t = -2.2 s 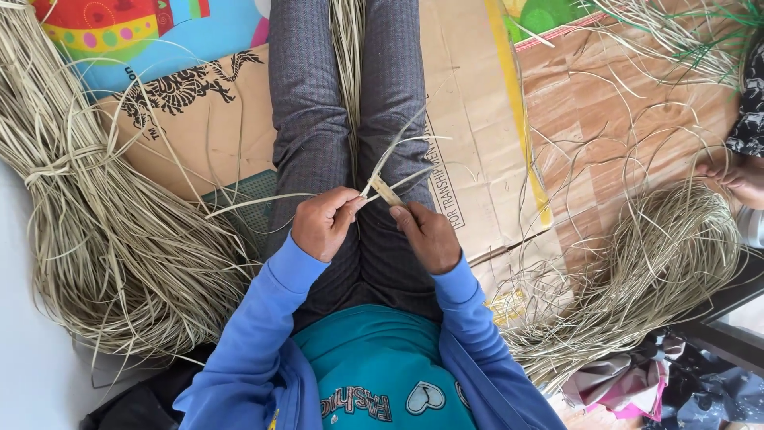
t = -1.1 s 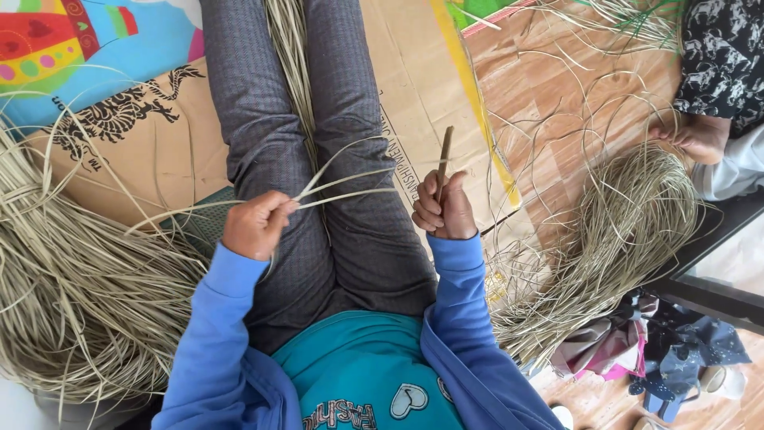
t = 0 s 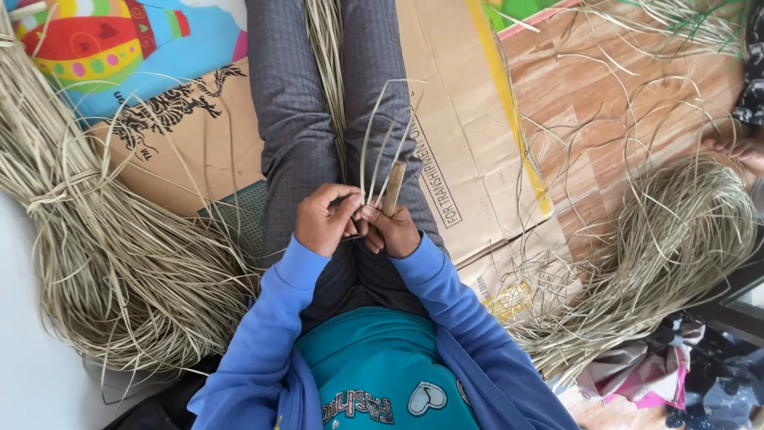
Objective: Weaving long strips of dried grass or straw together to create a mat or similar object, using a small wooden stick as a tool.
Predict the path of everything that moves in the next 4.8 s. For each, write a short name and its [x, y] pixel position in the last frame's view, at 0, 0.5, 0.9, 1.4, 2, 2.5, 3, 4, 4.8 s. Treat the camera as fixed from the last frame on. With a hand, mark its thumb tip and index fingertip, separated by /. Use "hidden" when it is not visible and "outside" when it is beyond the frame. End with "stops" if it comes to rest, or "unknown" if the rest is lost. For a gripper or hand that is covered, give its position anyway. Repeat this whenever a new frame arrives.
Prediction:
small flat wooden stick: [393, 190] [389, 191] [388, 192] [389, 194] [384, 187] [383, 188] [384, 183] [371, 182] [401, 190]
small bunch of long dried grass strips: [368, 207] [368, 204] [365, 199] [358, 192] [363, 195] [359, 192] [353, 181] [338, 160] [378, 201]
left hand: [357, 197]/[357, 191] [360, 198]/[362, 193] [353, 171]/[351, 165] [337, 137]/[337, 131] [353, 167]/[352, 156] [343, 155]/[340, 148] [330, 140]/[328, 133] [296, 45]/[291, 34] [362, 179]/[372, 180]

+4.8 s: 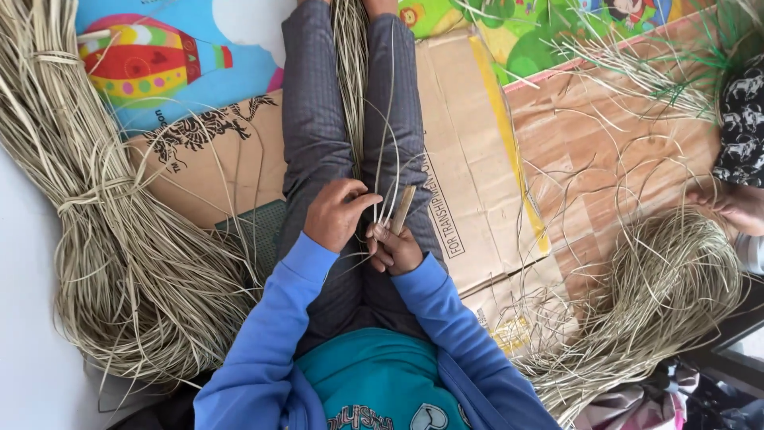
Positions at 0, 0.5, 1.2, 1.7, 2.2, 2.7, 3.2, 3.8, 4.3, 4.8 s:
small flat wooden stick: [402, 210] [405, 209] [385, 233] [433, 214] [430, 216] [458, 210] [469, 215] [459, 227] [531, 220] [436, 218]
small bunch of long dried grass strips: [381, 219] [384, 219] [364, 243] [400, 216] [396, 221] [371, 223] [350, 213] [403, 231] [384, 236] [397, 245]
left hand: [367, 195]/[377, 197] [372, 191]/[381, 201] [290, 79]/[306, 73] [395, 228]/[385, 216] [392, 227]/[386, 224] [327, 232]/[325, 240] [271, 217]/[277, 200] [397, 235]/[391, 240] [380, 237]/[376, 246] [392, 247]/[388, 246]
right hand: [379, 225]/[370, 233] [385, 228]/[377, 237] [365, 258]/[362, 264] [405, 214]/[394, 215] [401, 217]/[389, 217] [431, 203]/[421, 202] [439, 206]/[428, 205] [424, 220]/[415, 227] [511, 209]/[500, 200] [411, 219]/[409, 228]

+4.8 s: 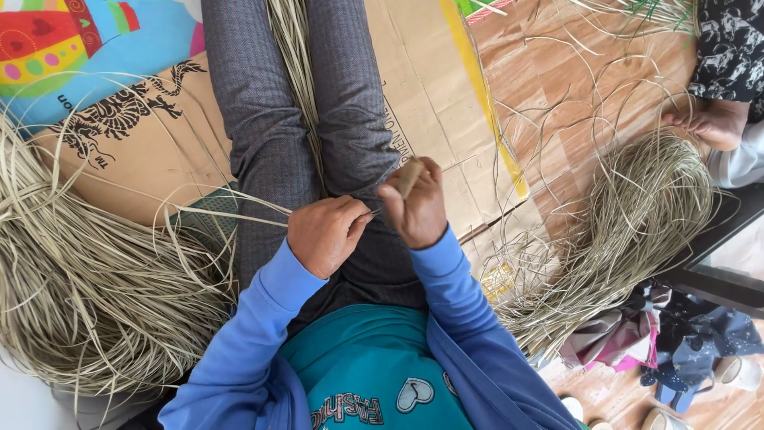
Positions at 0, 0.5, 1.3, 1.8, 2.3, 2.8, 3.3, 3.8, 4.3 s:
small flat wooden stick: [407, 182] [402, 154] [424, 184] [465, 130] [407, 187] [385, 185] [374, 190] [364, 195] [375, 189]
small bunch of long dried grass strips: [369, 215] [378, 220] [370, 212] [355, 225] [366, 195] [353, 192] [343, 193] [328, 193] [320, 179]
left hand: [365, 217]/[360, 217] [371, 225]/[359, 232] [366, 214]/[357, 221] [352, 226]/[346, 236] [368, 202]/[371, 208] [346, 197]/[351, 192] [341, 193]/[342, 186] [312, 162]/[312, 156] [264, 112]/[262, 104]
right hand: [379, 186]/[379, 195] [385, 154]/[403, 174] [421, 166]/[406, 186] [448, 129]/[454, 157] [368, 197]/[363, 192] [358, 203]/[356, 209] [351, 206]/[355, 216] [342, 214]/[341, 224] [351, 210]/[348, 218]

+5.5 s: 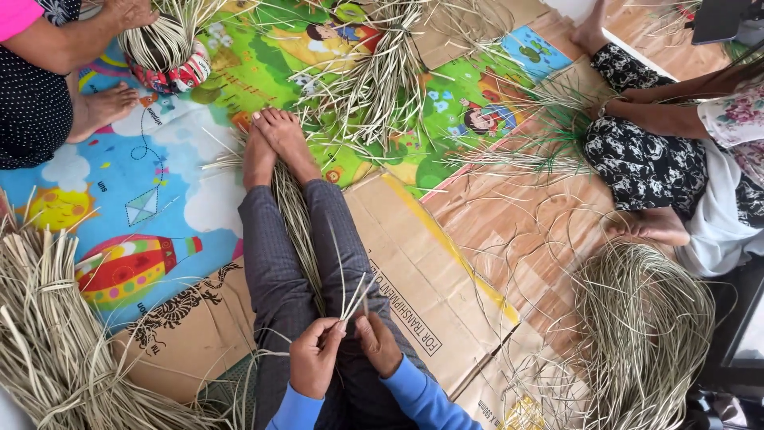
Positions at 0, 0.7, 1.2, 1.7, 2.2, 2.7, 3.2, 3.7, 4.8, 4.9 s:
small flat wooden stick: [365, 308] [352, 317] [404, 323] [379, 324] [373, 325] [370, 328] [368, 338] [377, 326] [440, 333] [510, 335]
small bunch of long dried grass strips: [346, 318] [353, 325] [340, 330] [341, 331] [357, 336] [359, 340] [353, 340] [343, 330] [323, 321] [300, 316]
left hand: [342, 329]/[342, 324] [350, 331]/[347, 331] [332, 333]/[333, 336] [335, 339]/[334, 338] [350, 337]/[348, 334] [350, 338]/[350, 335] [349, 340]/[347, 339] [340, 339]/[337, 338] [317, 323]/[315, 324] [292, 322]/[291, 322]
right hand: [362, 321]/[357, 328] [362, 322]/[363, 348] [404, 319]/[405, 349] [374, 337]/[379, 346] [362, 341]/[375, 344] [362, 349]/[372, 345] [370, 337]/[377, 366] [373, 332]/[374, 342] [427, 332]/[441, 363] [499, 329]/[487, 365]

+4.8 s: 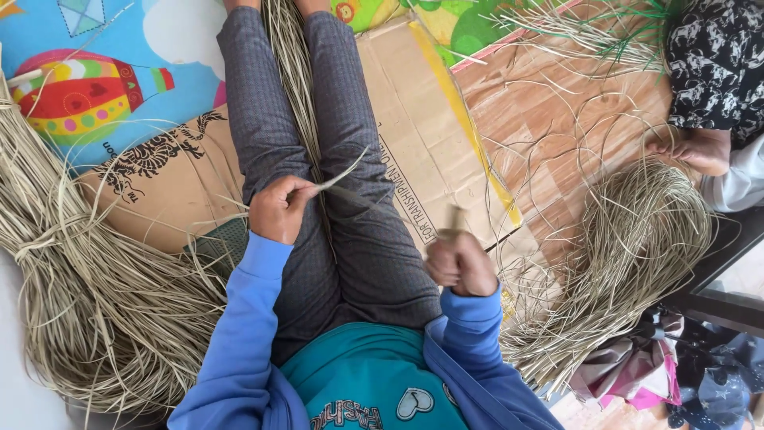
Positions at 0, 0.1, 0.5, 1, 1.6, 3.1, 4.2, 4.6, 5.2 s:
small flat wooden stick: [454, 225] [533, 245] [422, 205] [434, 197] stops
small bunch of long dried grass strips: [322, 186] [293, 173] [348, 185] [396, 196] [399, 193] [423, 218] [312, 162] [294, 155] [333, 174]
left hand: [315, 188]/[312, 189] [284, 179]/[283, 179] [336, 195]/[340, 189] [385, 210]/[383, 202] [166, 192]/[171, 180] [211, 251]/[231, 238] [203, 171]/[189, 137] [235, 309]/[228, 294] [360, 181]/[368, 177]
right hand: [446, 229]/[453, 263] [537, 249]/[505, 277] [416, 207]/[439, 195] [405, 189]/[397, 213] [664, 230]/[659, 217] [700, 218]/[695, 203] [430, 148]/[410, 137] [457, 149]/[437, 136] [406, 170]/[389, 142]

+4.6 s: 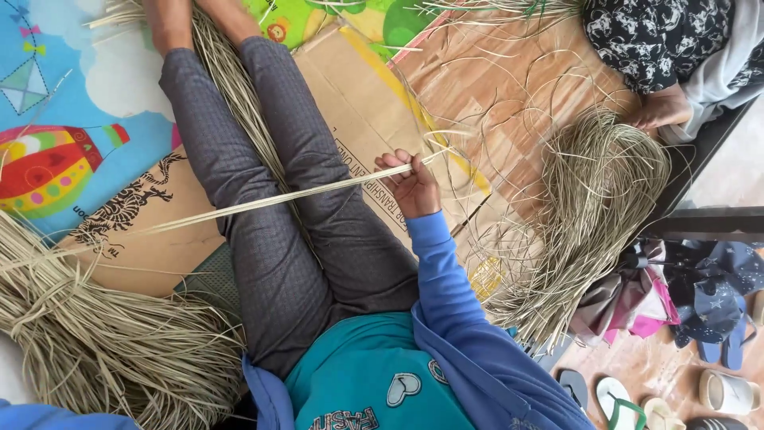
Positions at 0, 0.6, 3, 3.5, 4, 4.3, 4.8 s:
small bunch of long dried grass strips: [269, 201] [307, 210] [304, 220] [312, 214] [288, 220] [307, 207] [279, 213]
left hand: [250, 359]/[240, 346] [336, 209]/[343, 204] unknown
right hand: [421, 156]/[399, 148] [374, 189]/[352, 167] [454, 161]/[446, 157] [461, 162]/[452, 157] [478, 155]/[467, 149] [497, 141]/[495, 145] [292, 252]/[271, 243]

